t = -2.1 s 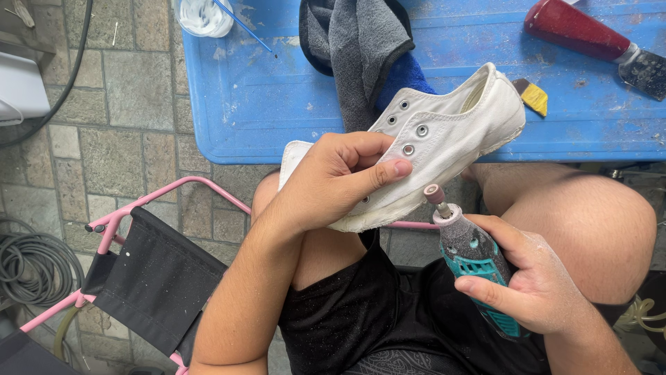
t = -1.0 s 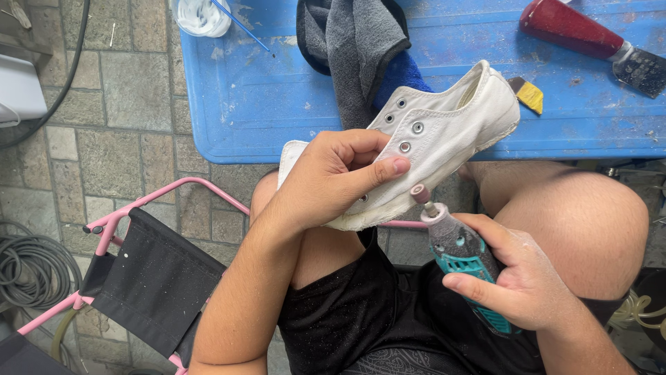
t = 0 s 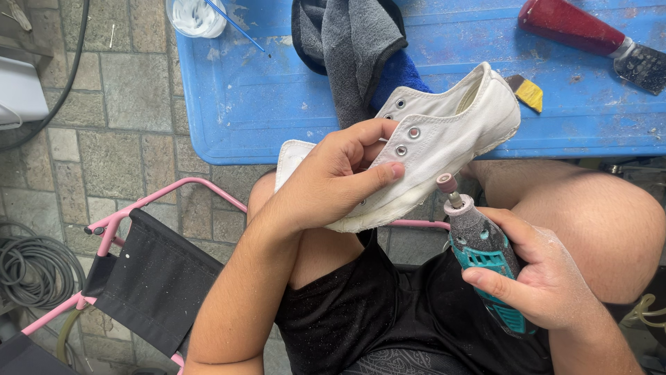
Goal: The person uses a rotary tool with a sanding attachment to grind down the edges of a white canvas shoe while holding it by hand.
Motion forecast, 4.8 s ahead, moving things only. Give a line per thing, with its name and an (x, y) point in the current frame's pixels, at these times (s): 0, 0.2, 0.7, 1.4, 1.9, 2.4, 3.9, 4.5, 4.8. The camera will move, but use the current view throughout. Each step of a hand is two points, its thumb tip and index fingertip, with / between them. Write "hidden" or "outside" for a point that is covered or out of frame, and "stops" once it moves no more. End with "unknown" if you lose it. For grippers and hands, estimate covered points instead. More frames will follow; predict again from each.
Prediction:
white canvas shoe: (423, 146) (424, 147) (424, 146) (421, 147) (419, 116) (415, 120) (412, 120) (380, 109) (388, 109)
teal and black rotary tool: (484, 258) (483, 258) (481, 260) (492, 271) (473, 271) (479, 269) (461, 266) (462, 265) (455, 259)
left hand: (403, 170)/(419, 139) (405, 172)/(422, 145) (404, 169)/(420, 145) (388, 190)/(391, 183) (399, 164)/(398, 137) (386, 236)/(400, 154) (386, 227)/(402, 191) (382, 211)/(375, 169) (383, 215)/(378, 171)
right hand: (469, 276)/(463, 220) (466, 277)/(460, 220) (461, 279)/(457, 220) (481, 298)/(464, 231) (460, 297)/(445, 230) (466, 292)/(455, 227) (443, 288)/(436, 225) (445, 289)/(438, 225) (439, 280)/(432, 220)

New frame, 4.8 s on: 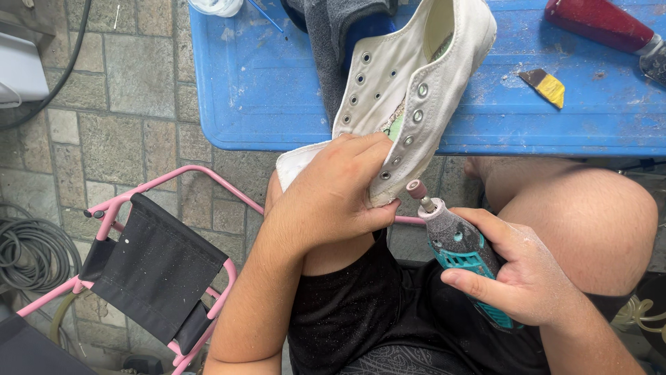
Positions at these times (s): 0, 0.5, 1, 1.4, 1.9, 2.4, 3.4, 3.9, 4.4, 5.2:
left hand: (395, 210)/(393, 164) (395, 213)/(390, 169) (394, 211)/(388, 171) (395, 212)/(387, 172) (401, 209)/(387, 171) (403, 211)/(390, 171) (386, 213)/(407, 147) (387, 216)/(406, 134) (387, 211)/(404, 153) (384, 213)/(403, 154)

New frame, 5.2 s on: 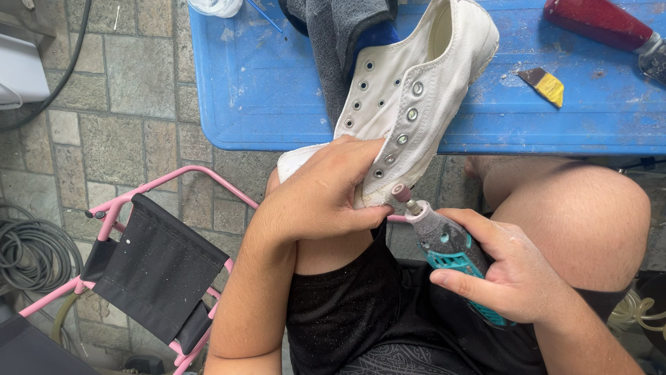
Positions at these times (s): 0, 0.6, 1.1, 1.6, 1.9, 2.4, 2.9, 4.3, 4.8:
white canvas shoe: (412, 103) (413, 104) (413, 105) (410, 107) (410, 107) (412, 107) (414, 106) (387, 91) (379, 86)
teal and black rotary tool: (456, 259) (459, 255) (461, 254) (468, 252) (461, 254) (459, 256) (463, 252) (465, 260) (483, 255)
left hand: (385, 214)/(404, 155) (386, 217)/(406, 164) (385, 216)/(404, 159) (384, 219)/(396, 143) (383, 219)/(397, 144) (382, 218)/(395, 147) (381, 216)/(395, 145) (374, 181)/(363, 170) (395, 155)/(389, 144)
right hand: (439, 277)/(435, 216) (440, 277)/(437, 214) (442, 274)/(440, 214) (451, 273)/(448, 211) (444, 275)/(440, 215) (442, 277)/(438, 215) (443, 272)/(441, 213) (448, 283)/(442, 220) (465, 277)/(458, 215)

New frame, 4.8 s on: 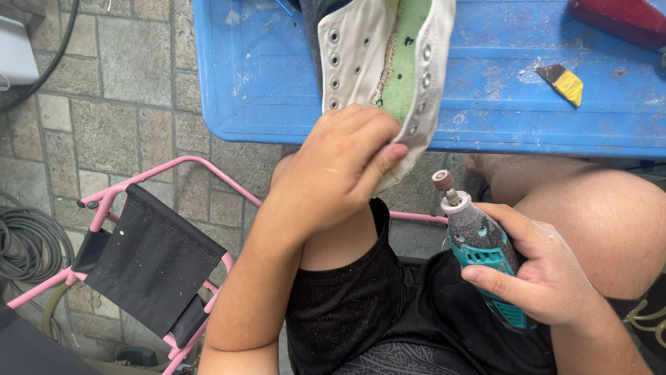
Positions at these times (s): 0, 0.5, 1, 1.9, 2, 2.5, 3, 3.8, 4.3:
white canvas shoe: (388, 79) (390, 93) (387, 97) (386, 98) (386, 98) (386, 100) (386, 99) (378, 100) (376, 100)
teal and black rotary tool: (485, 254) (476, 256) (471, 258) (468, 260) (468, 259) (466, 259) (465, 256) (460, 258) (454, 261)
left hand: (402, 151)/(396, 140) (397, 165)/(398, 155) (395, 170)/(395, 164) (399, 173)/(400, 170) (399, 175)/(401, 173) (399, 174)/(401, 172) (394, 172)/(393, 169) (400, 167)/(384, 174) (399, 167)/(388, 171)
right hand: (466, 276)/(461, 214) (461, 278)/(455, 215) (455, 278)/(451, 216) (452, 285)/(441, 223) (452, 282)/(442, 220) (452, 283)/(442, 220) (449, 282)/(439, 220) (443, 283)/(435, 220) (440, 284)/(432, 223)

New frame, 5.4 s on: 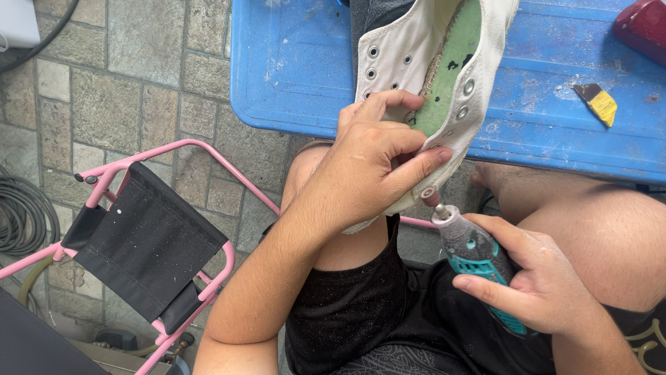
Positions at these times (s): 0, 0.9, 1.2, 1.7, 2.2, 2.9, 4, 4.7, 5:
white canvas shoe: (433, 91) (434, 90) (433, 90) (432, 91) (435, 90) (431, 91) (429, 88) (437, 95) (451, 90)
teal and black rotary tool: (481, 264) (478, 263) (478, 263) (471, 273) (477, 264) (471, 266) (485, 264) (495, 276) (502, 283)
left hand: (446, 162)/(421, 170) (445, 160)/(423, 168) (446, 160)/(427, 165) (447, 161)/(428, 161) (448, 162)/(431, 163) (444, 161)/(426, 166) (443, 161)/(428, 159) (451, 180)/(444, 162) (445, 175)/(424, 165)
right hand: (459, 286)/(460, 224) (458, 285)/(459, 224) (454, 284)/(457, 224) (455, 297)/(452, 231) (457, 285)/(458, 224) (455, 285)/(457, 225) (467, 288)/(468, 222) (483, 303)/(476, 231) (493, 314)/(477, 242)

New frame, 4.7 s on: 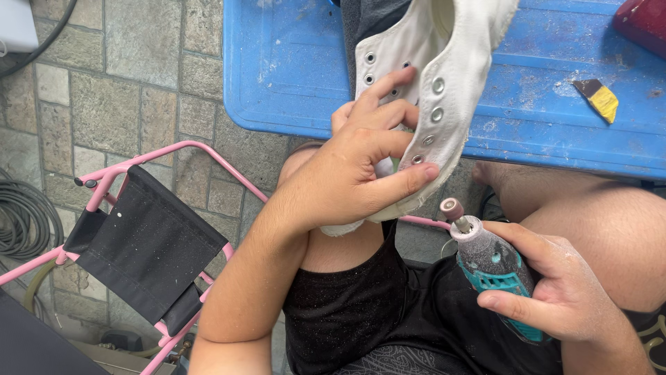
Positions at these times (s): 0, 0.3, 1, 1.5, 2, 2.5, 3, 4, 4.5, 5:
white canvas shoe: (427, 96) (441, 89) (438, 90) (439, 91) (439, 90) (439, 89) (436, 88) (430, 87) stops
teal and black rotary tool: (496, 275) (504, 282) (488, 268) (483, 262) (472, 267) (480, 260) (470, 265) (469, 264) (464, 266) (461, 265)
left hand: (445, 180)/(438, 163) (440, 176)/(419, 165) (430, 166)/(420, 172) (431, 167)/(424, 166) (433, 166)/(418, 164) (432, 165)/(417, 164) (432, 165)/(416, 165) (431, 161)/(419, 165) (432, 159)/(419, 163) (430, 157)/(419, 159)
right hand: (486, 303)/(476, 229) (496, 314)/(477, 241) (473, 296)/(466, 226) (464, 286)/(462, 222) (456, 289)/(453, 228) (460, 284)/(461, 220) (454, 285)/(455, 224) (446, 282)/(449, 222) (446, 285)/(448, 226) (442, 283)/(442, 224)

